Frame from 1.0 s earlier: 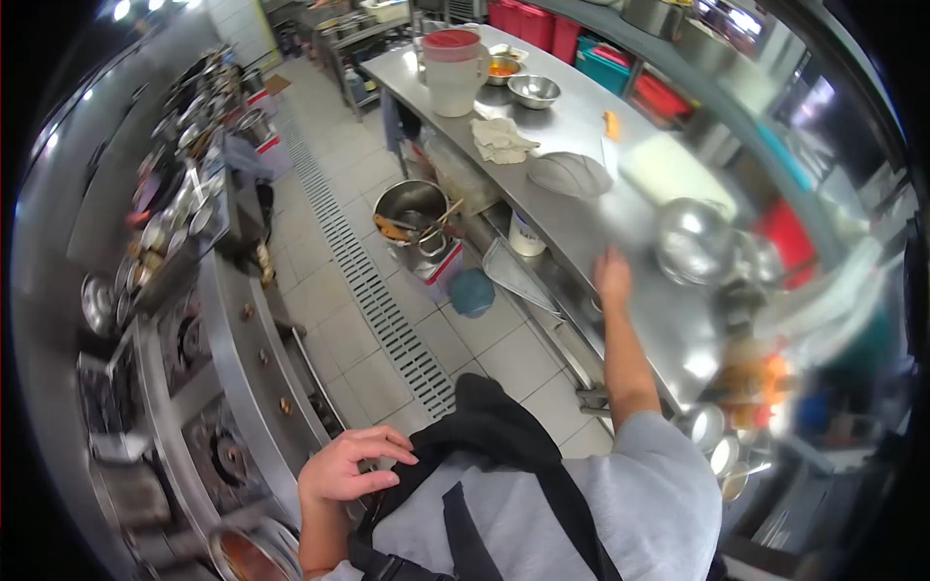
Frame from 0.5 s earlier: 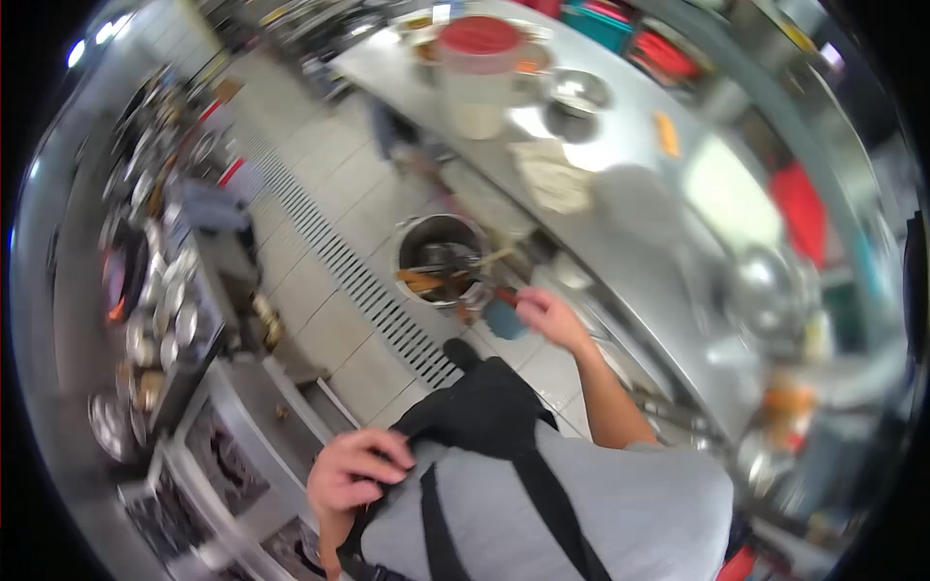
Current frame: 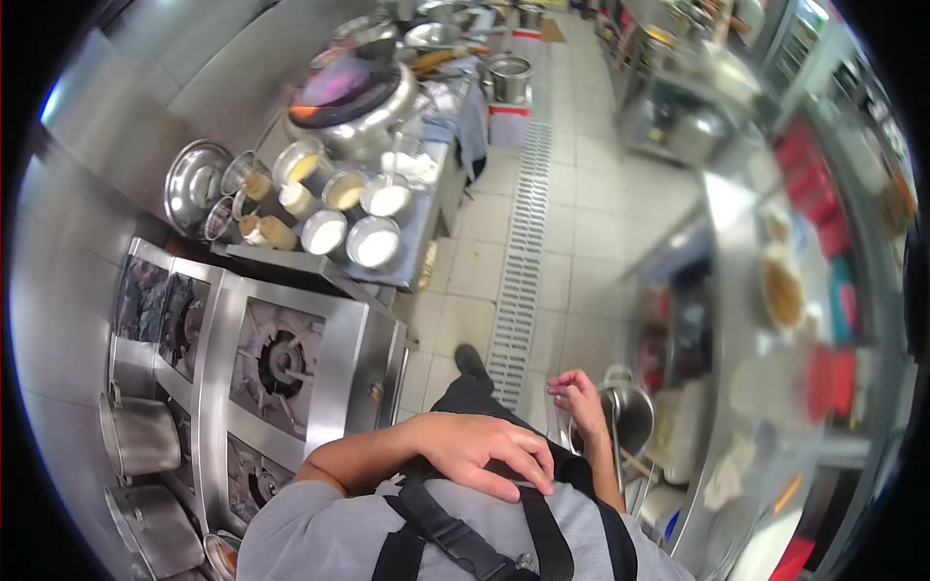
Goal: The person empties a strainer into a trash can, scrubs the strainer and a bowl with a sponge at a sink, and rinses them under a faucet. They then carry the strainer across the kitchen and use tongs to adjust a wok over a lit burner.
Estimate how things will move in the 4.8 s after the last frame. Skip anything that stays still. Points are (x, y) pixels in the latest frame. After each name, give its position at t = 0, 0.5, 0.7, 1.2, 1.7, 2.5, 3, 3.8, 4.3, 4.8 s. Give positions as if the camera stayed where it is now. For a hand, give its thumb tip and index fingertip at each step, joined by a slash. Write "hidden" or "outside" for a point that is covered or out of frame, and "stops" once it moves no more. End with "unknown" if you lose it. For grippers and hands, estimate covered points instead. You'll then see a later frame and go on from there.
long metal tongs: hidden (423, 88) (423, 88) (435, 84) (451, 32) (457, 89) (449, 54) (400, 76) (396, 74) (427, 50)
black wok: (346, 87) (346, 87) (346, 87) (346, 87) (346, 87) (346, 87) (346, 87) (347, 76) (352, 70) (361, 60)
left hand: (512, 498)/(548, 490) (420, 219)/(448, 206) (431, 158)/(441, 141) (521, 82)/(508, 73) (546, 92)/(534, 91) (489, 96)/(471, 107) (563, 261)/(560, 272) (602, 286)/(609, 295) (619, 288)/(624, 294) (599, 243)/(603, 248)
right hand: (564, 391)/(560, 385) (500, 202)/(499, 190) (457, 98)/(453, 94) (457, 76)/(457, 72) (503, 55)/(504, 51) (512, 89)/(484, 86) (481, 67)/(478, 71) (410, 87)/(414, 91) (401, 82)/(407, 85) (443, 57)/(449, 62)

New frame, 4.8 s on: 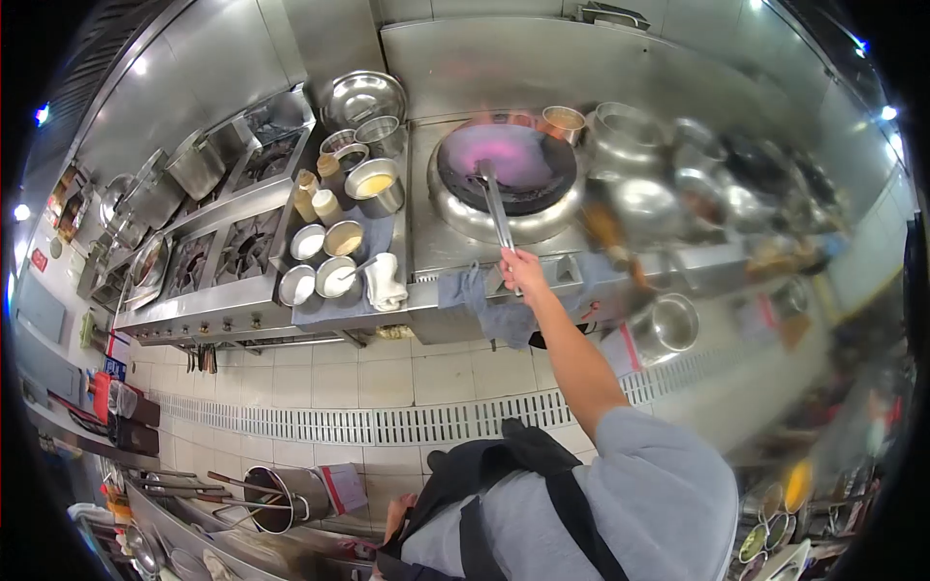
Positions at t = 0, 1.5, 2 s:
long metal tongs: (500, 221) hidden (568, 193)
left hand: (411, 491)/(412, 495) (447, 468)/(445, 474) (447, 463)/(445, 465)
right hand: (504, 246)/(505, 258) (635, 206)/(640, 220) (611, 210)/(612, 196)

